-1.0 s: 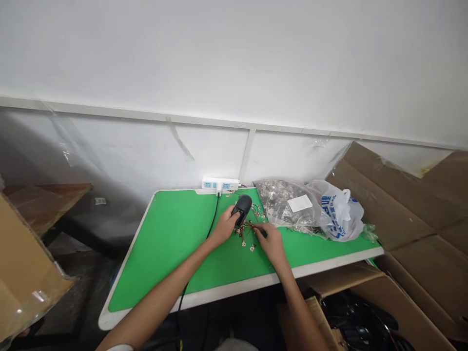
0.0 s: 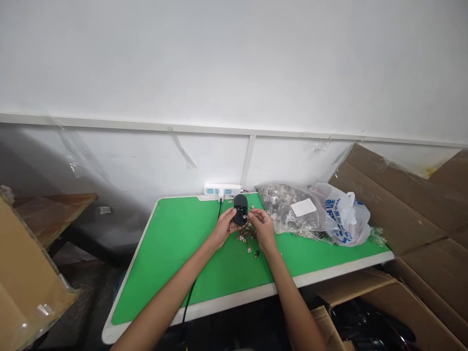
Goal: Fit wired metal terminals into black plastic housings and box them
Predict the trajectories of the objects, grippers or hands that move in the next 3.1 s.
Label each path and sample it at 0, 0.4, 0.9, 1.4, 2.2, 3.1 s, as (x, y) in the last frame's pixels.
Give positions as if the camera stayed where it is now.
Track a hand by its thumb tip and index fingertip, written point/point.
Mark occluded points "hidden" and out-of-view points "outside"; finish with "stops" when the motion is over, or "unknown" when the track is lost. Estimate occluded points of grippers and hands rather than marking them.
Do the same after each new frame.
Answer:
black plastic housing: (240, 209) (242, 213) (241, 218) stops
red and black wires with metal terminals: (249, 214) (253, 214) (250, 217) (249, 219) (244, 222) (244, 224)
left hand: (238, 210)/(239, 210) (240, 218)/(240, 213) (245, 214)/(242, 219) (240, 213)/(247, 224) (240, 215)/(244, 228) (239, 216)/(243, 232)
right hand: (249, 213)/(251, 213) (256, 214)/(258, 214) (249, 218)/(254, 217) (248, 220)/(253, 218) (244, 223)/(246, 221) (244, 224)/(242, 225)

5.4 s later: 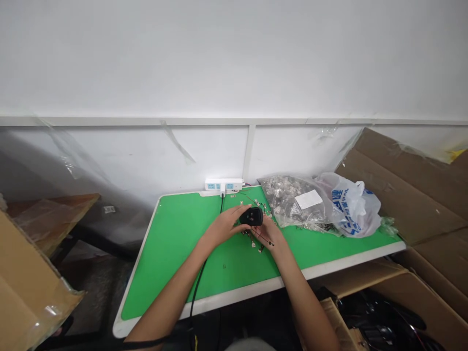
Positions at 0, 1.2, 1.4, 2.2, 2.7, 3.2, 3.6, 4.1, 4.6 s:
black plastic housing: (252, 216) (252, 218) (248, 219) (236, 210) stops
red and black wires with metal terminals: (263, 237) hidden hidden (238, 209) (240, 209) (241, 210) stops
left hand: (251, 227)/(252, 207) (250, 228)/(252, 207) (248, 228)/(249, 207) (237, 219)/(232, 206) (237, 220)/(233, 208) (239, 222)/(235, 209) (239, 221)/(236, 208) (240, 222)/(238, 208) (240, 223)/(240, 208)

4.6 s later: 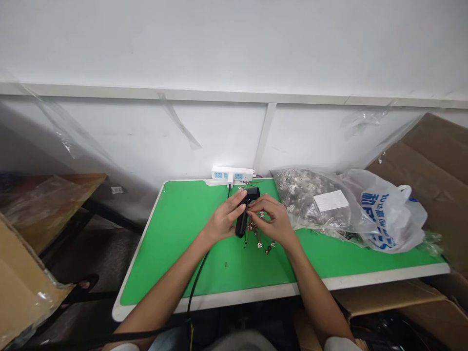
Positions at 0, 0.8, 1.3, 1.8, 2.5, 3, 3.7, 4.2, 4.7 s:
black plastic housing: (244, 210) (251, 207) (249, 206) (252, 213) (233, 205) (235, 209) (234, 208) (232, 205) (240, 219)
red and black wires with metal terminals: (248, 213) (260, 229) (259, 227) (262, 232) (242, 199) (241, 203) (241, 203) (239, 206) (237, 244)
left hand: (246, 221)/(247, 208) (252, 221)/(250, 195) (252, 221)/(250, 196) (255, 223)/(251, 198) (229, 204)/(233, 185) (249, 209)/(240, 194) (249, 209)/(241, 195) (249, 210)/(237, 198) (255, 227)/(238, 212)
right hand: (250, 211)/(249, 215) (254, 204)/(254, 204) (253, 204)/(256, 207) (253, 205)/(253, 203) (257, 198)/(249, 200) (255, 202)/(247, 205) (253, 201)/(254, 204) (253, 203)/(253, 201) (249, 211)/(247, 210)

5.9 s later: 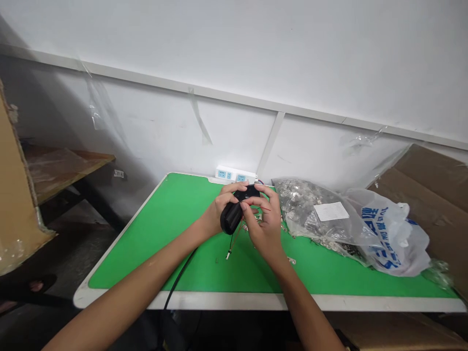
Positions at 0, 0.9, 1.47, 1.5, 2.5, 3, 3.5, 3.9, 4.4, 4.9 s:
black plastic housing: (236, 208) (249, 199) (247, 205) (247, 206) (249, 200) stops
red and black wires with metal terminals: (232, 240) (257, 226) (256, 237) (257, 236) (260, 230) (262, 227) (256, 231) stops
right hand: (246, 204)/(242, 204) (251, 198)/(251, 203) (250, 198)/(250, 202) (250, 197)/(250, 201) (255, 195)/(253, 197) (255, 195)/(253, 201) (249, 198)/(250, 202) (246, 198)/(248, 204) (247, 198)/(250, 203) (251, 197)/(254, 201)

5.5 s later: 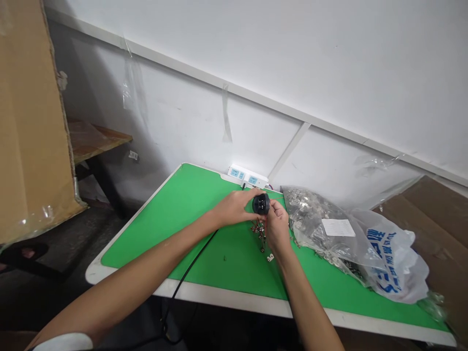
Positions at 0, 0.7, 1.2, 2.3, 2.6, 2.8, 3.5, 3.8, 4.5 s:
black plastic housing: (261, 204) (262, 202) (264, 200) (261, 199) (268, 181) (269, 185) (265, 179) (255, 171) (253, 182)
red and black wires with metal terminals: (266, 234) (258, 227) (258, 225) (278, 215) (273, 210) (265, 207) (264, 198) (244, 183) (244, 190)
left hand: (265, 219)/(266, 196) (263, 213)/(264, 192) (260, 209)/(269, 190) (259, 207)/(264, 187) (258, 188)/(251, 180) (273, 204)/(258, 220) (266, 191)/(260, 191) (257, 180)/(247, 180) (252, 187)/(249, 187)
right hand: (264, 199)/(265, 206) (268, 197)/(277, 191) (270, 194)/(263, 192) (276, 194)/(272, 195) (277, 194)/(279, 193) (276, 193)/(278, 195) (271, 193)/(272, 194) (317, 223)/(314, 217) (339, 247)/(338, 252)

